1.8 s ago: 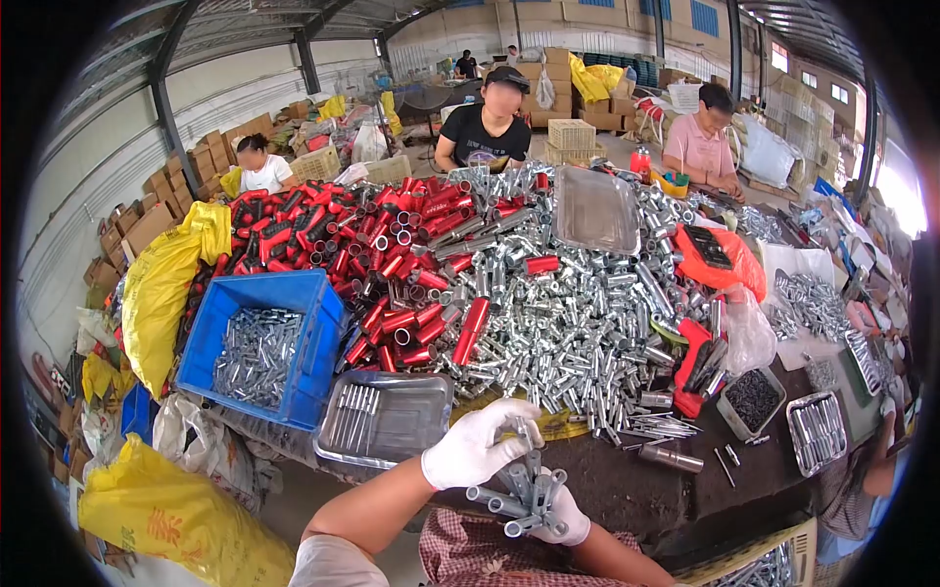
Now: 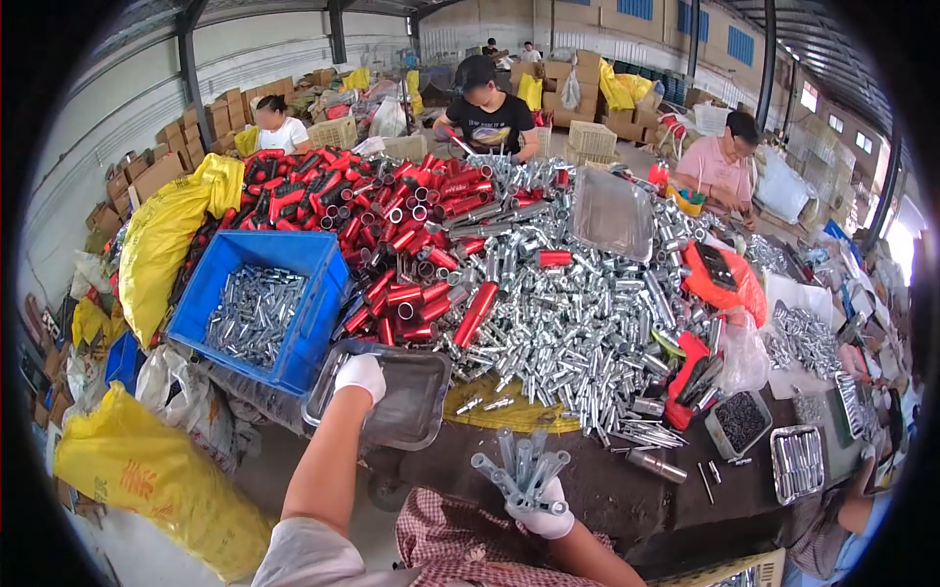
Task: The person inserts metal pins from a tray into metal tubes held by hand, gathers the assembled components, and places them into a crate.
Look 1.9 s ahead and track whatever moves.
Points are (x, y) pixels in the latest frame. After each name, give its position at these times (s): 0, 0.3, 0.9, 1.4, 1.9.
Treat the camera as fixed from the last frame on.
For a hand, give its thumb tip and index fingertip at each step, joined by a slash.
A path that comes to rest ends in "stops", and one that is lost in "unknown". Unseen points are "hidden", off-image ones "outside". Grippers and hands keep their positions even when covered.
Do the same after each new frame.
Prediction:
right hand: (512, 476)/(492, 459) (508, 488)/(491, 462) (507, 498)/(502, 473) stops

